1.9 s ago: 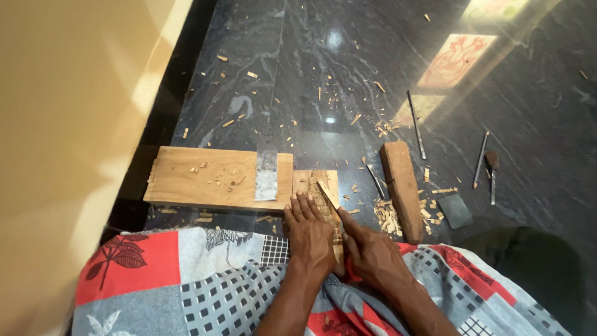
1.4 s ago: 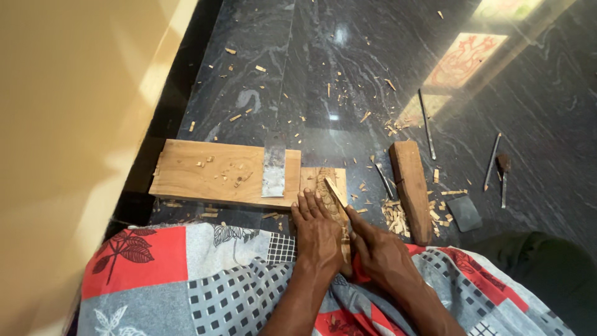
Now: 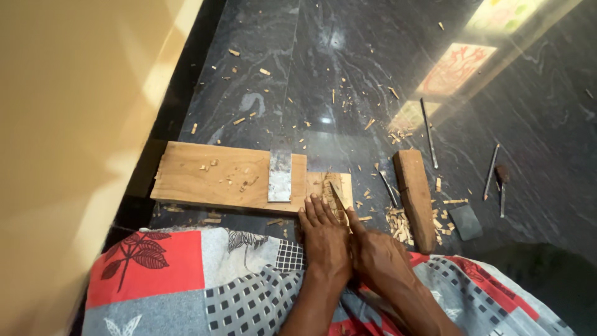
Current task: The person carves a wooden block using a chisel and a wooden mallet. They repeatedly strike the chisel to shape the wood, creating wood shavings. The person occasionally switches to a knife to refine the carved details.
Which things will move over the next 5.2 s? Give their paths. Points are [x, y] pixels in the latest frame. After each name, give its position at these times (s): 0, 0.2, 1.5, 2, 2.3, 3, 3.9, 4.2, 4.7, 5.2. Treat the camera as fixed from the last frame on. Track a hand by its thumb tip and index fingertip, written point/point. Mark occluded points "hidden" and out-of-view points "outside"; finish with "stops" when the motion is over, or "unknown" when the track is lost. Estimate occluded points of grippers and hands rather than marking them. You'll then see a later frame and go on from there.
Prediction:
pointed metal carving file with wooden handle: [340, 203] [341, 202] [345, 200] [343, 200] [348, 204] [385, 211] [358, 211] stops
left hand: [343, 232]/[323, 197] [346, 252]/[323, 203] [348, 266]/[321, 203] [347, 259]/[325, 206] [349, 267]/[322, 205] [363, 268]/[319, 205] [365, 248]/[319, 200] [352, 242]/[321, 199] [357, 246]/[321, 200] [348, 241]/[319, 202]
right hand: [352, 241]/[351, 205] [352, 237]/[351, 206] [355, 235]/[352, 206] [352, 239]/[350, 209] [366, 230]/[362, 207] [384, 241]/[394, 212] [369, 253]/[371, 228] [363, 255]/[363, 225] stops

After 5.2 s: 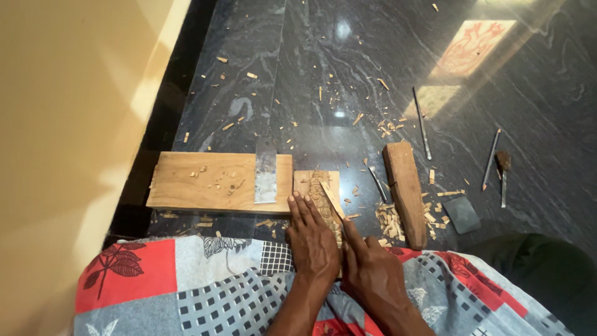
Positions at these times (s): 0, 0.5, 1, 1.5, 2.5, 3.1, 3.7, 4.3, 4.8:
pointed metal carving file with wooden handle: [337, 206] [339, 202] [337, 201] [335, 199] [333, 199] [325, 196] [332, 192] stops
left hand: [335, 236]/[305, 199] [342, 234]/[306, 195] [346, 242]/[305, 198] [336, 224]/[309, 192] [330, 215]/[314, 192] [339, 217]/[312, 193] [348, 231]/[314, 195] [344, 220]/[321, 194] [356, 237]/[312, 194]
right hand: [348, 252]/[348, 222] [350, 250]/[350, 232] [353, 238]/[351, 214] [344, 236]/[344, 211] [339, 238]/[340, 209] [323, 226]/[334, 216] [346, 224]/[344, 201] [320, 218]/[331, 206] [357, 214]/[352, 195]

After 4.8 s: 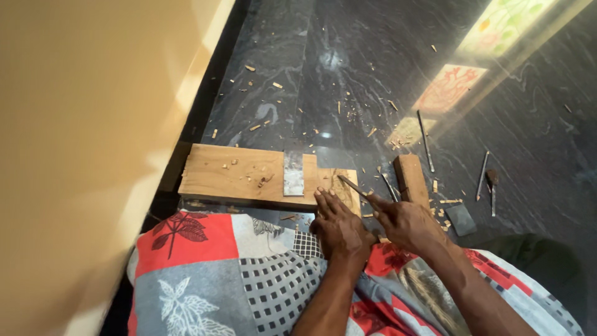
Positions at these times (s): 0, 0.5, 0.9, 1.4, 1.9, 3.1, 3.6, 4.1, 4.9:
pointed metal carving file with wooden handle: [357, 189] [350, 191] [365, 192] [356, 194] [354, 193] [355, 193] [353, 192] [350, 193] [346, 195]
left hand: [375, 234]/[334, 194] [355, 213]/[334, 192] [365, 222]/[337, 190] [353, 219]/[334, 191] [358, 217]/[337, 192] [354, 218]/[334, 189] [356, 215]/[334, 190] [363, 219]/[338, 195] [353, 218]/[342, 210]
right hand: [378, 212]/[371, 196] [352, 224]/[356, 206] [374, 224]/[374, 205] [366, 227]/[366, 206] [365, 224]/[364, 202] [367, 227]/[364, 201] [359, 226]/[360, 204] [352, 221]/[358, 207] [327, 216]/[337, 202]

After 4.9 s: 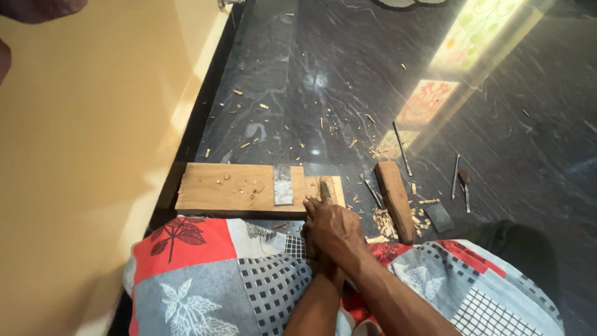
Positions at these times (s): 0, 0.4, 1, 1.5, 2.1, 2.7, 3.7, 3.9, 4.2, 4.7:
pointed metal carving file with wooden handle: [326, 194] [338, 192] [339, 192] [335, 194] [333, 196] [334, 194] [332, 193] [332, 196] [338, 190] [332, 194]
left hand: [336, 216]/[327, 209] [349, 225]/[323, 198] [350, 219]/[322, 200] [340, 221]/[323, 200] [337, 218]/[319, 198] [336, 218]/[318, 197] [345, 219]/[321, 200] [336, 217]/[318, 199] [350, 221]/[317, 195] [338, 215]/[317, 197]
right hand: [311, 213]/[319, 201] [353, 218]/[347, 202] [353, 217]/[347, 202] [340, 221]/[345, 217] [344, 223]/[341, 204] [346, 224]/[342, 201] [338, 224]/[337, 205] [342, 221]/[338, 204] [354, 215]/[345, 195] [344, 226]/[339, 203]

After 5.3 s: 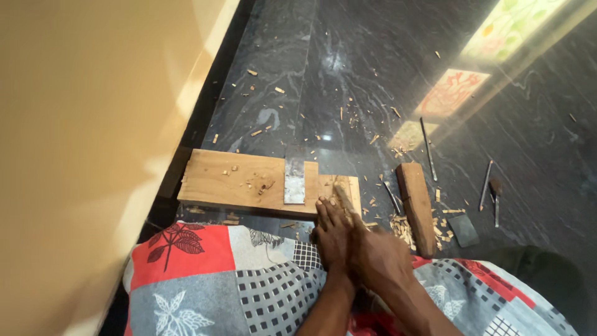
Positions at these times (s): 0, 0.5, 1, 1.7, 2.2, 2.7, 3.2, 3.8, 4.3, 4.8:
left hand: [354, 226]/[333, 203] [351, 233]/[310, 212] [360, 237]/[309, 214] [343, 229]/[307, 213] [334, 226]/[310, 215] [338, 229]/[306, 213] [360, 233]/[307, 213] [333, 225]/[308, 213] [341, 223]/[307, 213] [355, 233]/[309, 215]
right hand: [354, 244]/[356, 214] [371, 237]/[366, 211] [364, 238]/[360, 211] [359, 241]/[358, 210] [359, 240]/[357, 211] [360, 251]/[356, 218] [364, 239]/[360, 210] [360, 234]/[358, 210] [351, 236]/[352, 205] [364, 240]/[362, 211]

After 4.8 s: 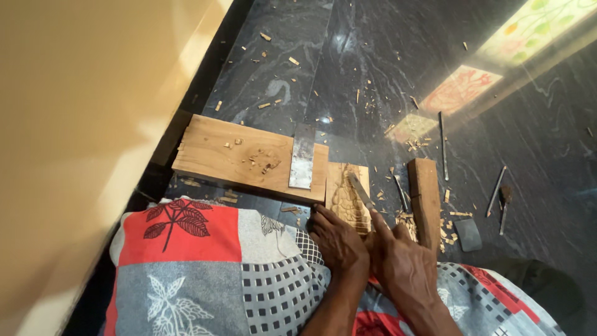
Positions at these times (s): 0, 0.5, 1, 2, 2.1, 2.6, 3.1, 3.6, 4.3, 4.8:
pointed metal carving file with wooden handle: [364, 196] [362, 195] [357, 193] [363, 194] [363, 193] [365, 201] [383, 202] [366, 203] stops
left hand: [361, 231]/[314, 206] [340, 218]/[314, 202] [344, 221]/[313, 207] [374, 230]/[316, 207] [372, 235]/[315, 207] [377, 236]/[315, 212] [375, 241]/[312, 210] [368, 239]/[309, 209] stops
right hand: [374, 242]/[376, 211] [370, 237]/[371, 206] [362, 234]/[364, 202] [375, 223]/[370, 203] [375, 223]/[369, 202] [389, 237]/[383, 211] [393, 233]/[393, 213] [377, 241]/[379, 214] [371, 244]/[374, 216] [372, 243]/[373, 216]

